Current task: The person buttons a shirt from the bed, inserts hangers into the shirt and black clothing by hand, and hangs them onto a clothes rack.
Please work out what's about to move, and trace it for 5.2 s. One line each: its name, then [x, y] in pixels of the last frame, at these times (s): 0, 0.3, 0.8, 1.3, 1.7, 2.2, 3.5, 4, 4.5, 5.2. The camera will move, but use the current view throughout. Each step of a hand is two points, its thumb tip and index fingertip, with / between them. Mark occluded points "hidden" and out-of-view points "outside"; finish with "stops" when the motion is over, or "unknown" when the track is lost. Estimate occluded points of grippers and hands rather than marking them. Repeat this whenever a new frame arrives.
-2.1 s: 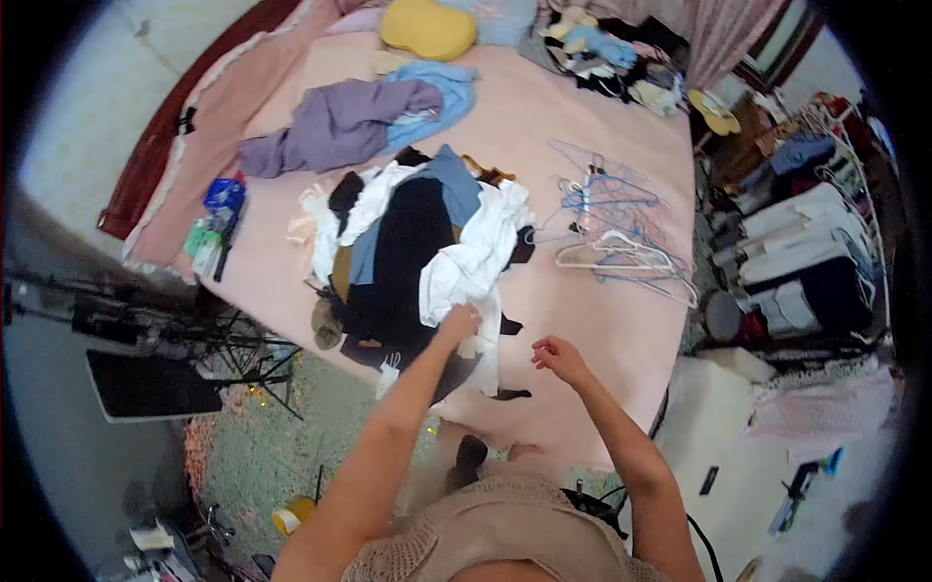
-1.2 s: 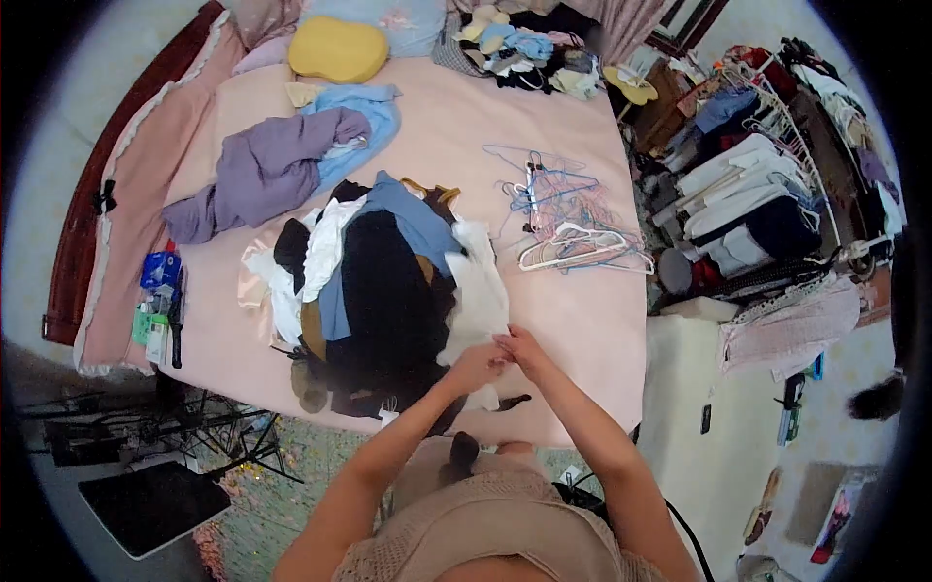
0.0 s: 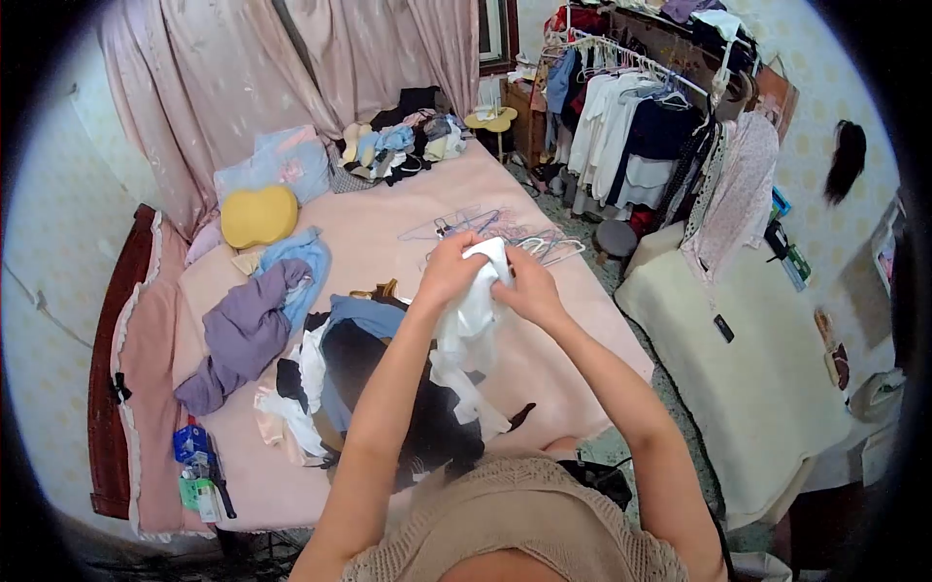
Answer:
white button-up shirt: [473, 308] [479, 297] [498, 292] [482, 296] [468, 321] [511, 339] [538, 355] stops
left hand: [484, 256]/[487, 251] [435, 244]/[436, 237] [447, 240]/[443, 237] [445, 237]/[444, 247] [431, 267]/[431, 259] [427, 325]/[434, 306] [525, 353]/[523, 350] [527, 347]/[519, 341] stops
right hand: [493, 283]/[500, 254] [536, 237]/[534, 232] [544, 270]/[552, 242] [555, 261]/[552, 265] [530, 270]/[540, 270] [574, 314]/[569, 306] [547, 344]/[548, 345] [542, 343]/[546, 341] [535, 348]/[536, 349] [533, 340]/[532, 342]

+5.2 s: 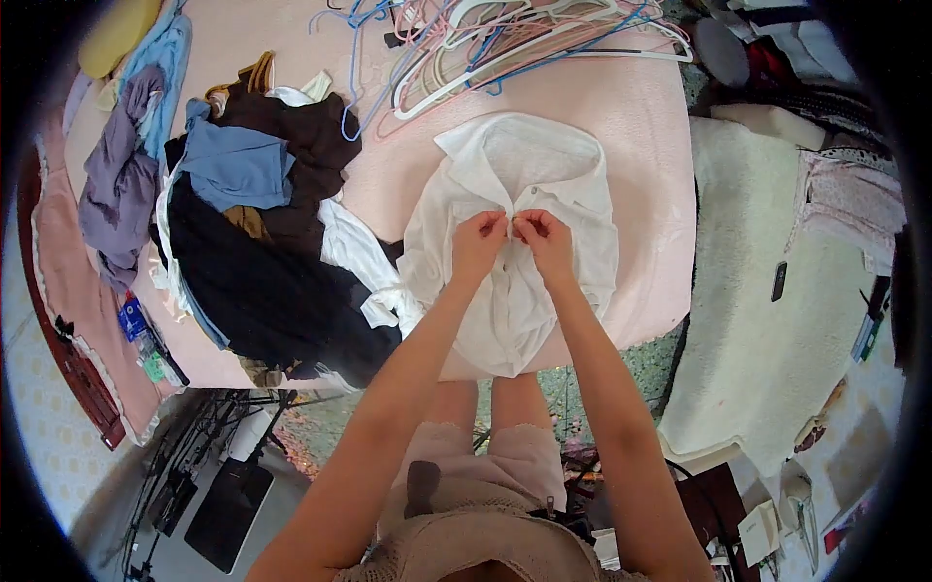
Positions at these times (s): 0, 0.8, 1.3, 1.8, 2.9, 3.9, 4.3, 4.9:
white button-up shirt: [513, 240] [516, 238] [515, 238] [514, 238] [508, 240] [507, 247] [502, 243] [517, 285]
light blue wire hanger: [355, 70] [355, 70] [355, 70] [355, 70] [355, 70] [348, 58] [314, 65] [709, 164]
left hand: [503, 221]/[501, 217] [509, 224]/[507, 214] [508, 217]/[508, 210] [508, 218]/[505, 214] [484, 162]/[470, 147] [483, 135]/[474, 128] [475, 133]/[466, 116] [485, 183]/[467, 190]
right hand: [521, 221]/[518, 219] [520, 211]/[524, 216] [518, 208]/[518, 215] [518, 212]/[521, 215] [550, 171]/[558, 159] [350, 64]/[355, 54] [312, 100]/[309, 107] [586, 192]/[574, 184]

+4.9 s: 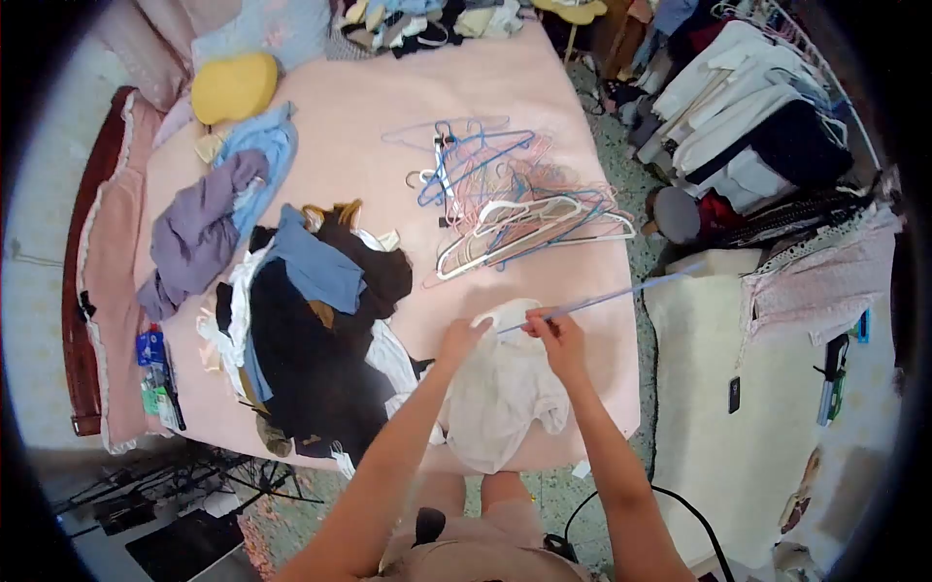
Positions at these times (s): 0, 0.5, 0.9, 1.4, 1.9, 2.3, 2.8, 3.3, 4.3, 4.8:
white button-up shirt: [502, 386] [485, 416] [450, 437] [335, 508] [341, 486] [347, 507] [310, 520] [302, 524] [304, 532] [288, 543]
light blue wire hanger: [597, 300] [630, 412] [534, 460] [347, 506] [340, 453] [327, 461] [312, 483] [326, 499] [349, 500] [273, 470]
left hand: [489, 323]/[478, 328] [476, 376]/[476, 363] [435, 510]/[440, 488] [276, 525]/[286, 492] [245, 515]/[252, 487] [250, 520]/[258, 489] [238, 514]/[242, 494] [241, 529]/[246, 502] [255, 532]/[247, 508] [206, 512]/[194, 502]
right hand: [537, 320]/[533, 317] [565, 395]/[555, 386] [433, 482]/[433, 468] [335, 528]/[349, 501] [489, 515]/[505, 493] [514, 530]/[527, 524] [407, 568]/[441, 557] [352, 567]/[364, 556] outside outside

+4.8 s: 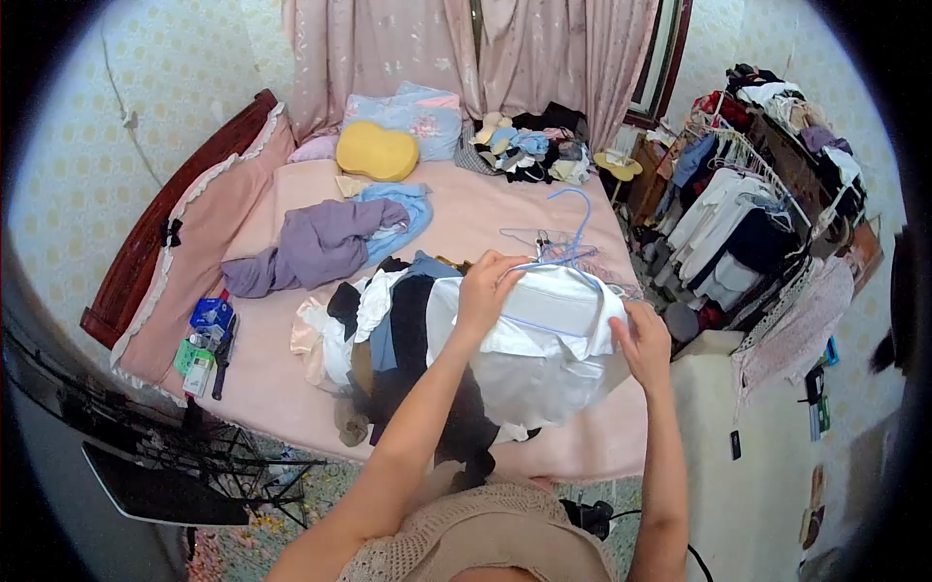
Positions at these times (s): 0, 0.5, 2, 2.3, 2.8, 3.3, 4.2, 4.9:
white button-up shirt: [536, 342] [566, 329] [597, 364] [634, 404] [615, 411] [603, 397] stops
light blue wire hanger: [562, 274] [599, 278] [610, 340] [661, 366] [629, 371] [625, 342] stops
small white garment: [506, 405] [506, 405] [506, 405] [506, 405] [506, 405] [503, 382] [500, 392] [500, 392]
left hand: [523, 276]/[524, 264] [510, 272]/[508, 272] [557, 340]/[553, 328] [583, 378]/[579, 381] [579, 374]/[574, 373] [493, 357]/[482, 352] [466, 372]/[467, 373] [402, 317]/[392, 316]
right hand: [609, 328]/[624, 307] [646, 312]/[652, 319] [651, 366]/[653, 367] [693, 379]/[691, 383] [655, 372]/[658, 371] [622, 369]/[626, 361] [441, 339]/[449, 332] [468, 354]/[465, 351]

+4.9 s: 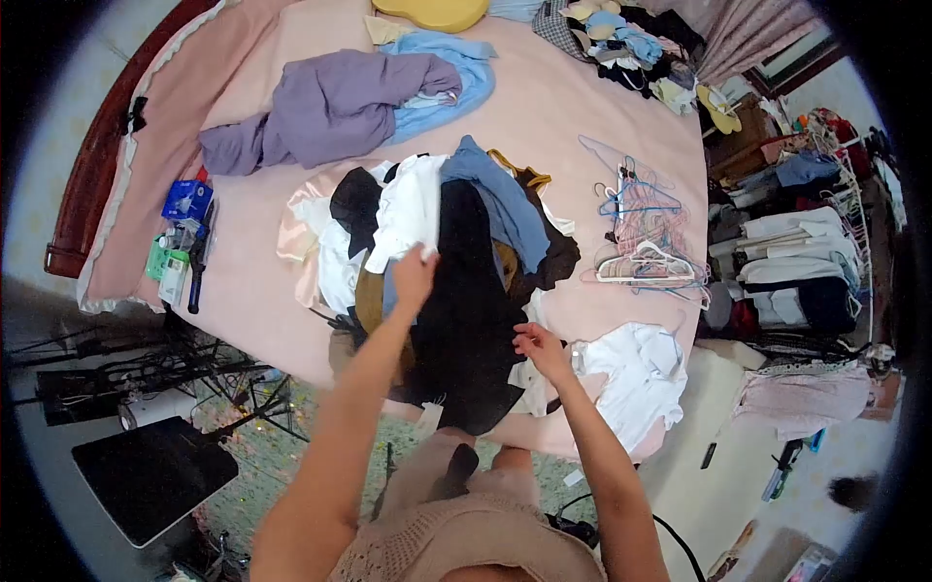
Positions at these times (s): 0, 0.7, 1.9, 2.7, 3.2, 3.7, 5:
white shirt with black collar lettering: [409, 211] [449, 265] [604, 314] [669, 316] [632, 339] [585, 358] [569, 345]
left hand: [436, 256]/[422, 247] [468, 286]/[459, 281] [601, 287]/[599, 272] [668, 210]/[681, 205] [645, 291]/[651, 278] [580, 321]/[569, 314] [560, 328]/[544, 326]
right hand: [519, 338]/[515, 329] [531, 347]/[527, 338] [700, 328]/[690, 322] [758, 359]/[759, 344] [695, 354]/[693, 340] [623, 347]/[622, 347] [638, 275]/[636, 272]

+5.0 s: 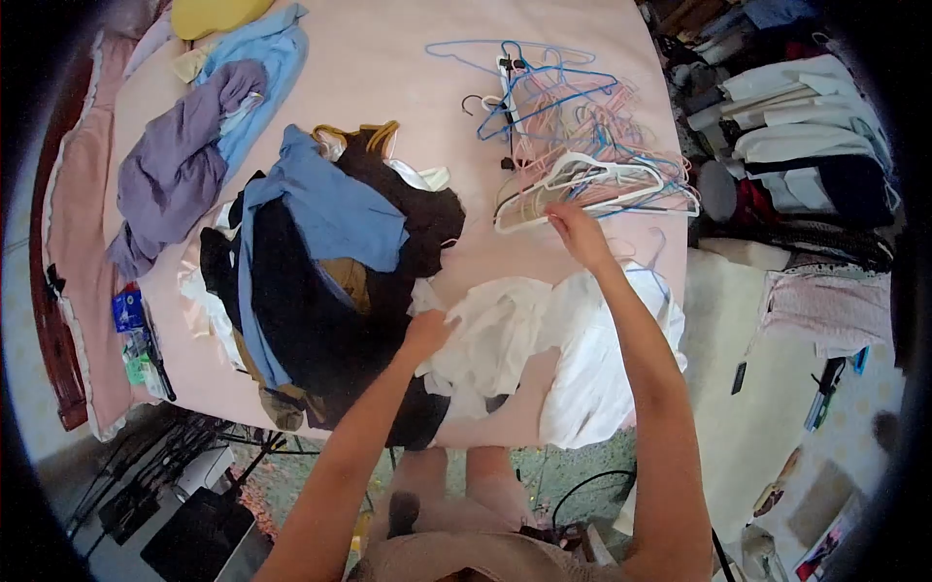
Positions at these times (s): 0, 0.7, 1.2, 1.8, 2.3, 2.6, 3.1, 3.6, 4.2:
white shirt with black collar lettering: [484, 338] [467, 409] [439, 544] [378, 497] [384, 547] outside outside outside outside
pink wire hanger: [590, 204] [566, 430] [595, 556] outside outside outside hidden outside outside
left hand: [461, 324]/[445, 322] [462, 354]/[444, 344] [496, 564]/[508, 518] outside unknown
right hand: [555, 218]/[552, 214] [612, 440]/[605, 425] [636, 558]/[642, 552] [540, 390]/[525, 340] [673, 437]/[667, 409] [791, 526]/[800, 495] outside unknown

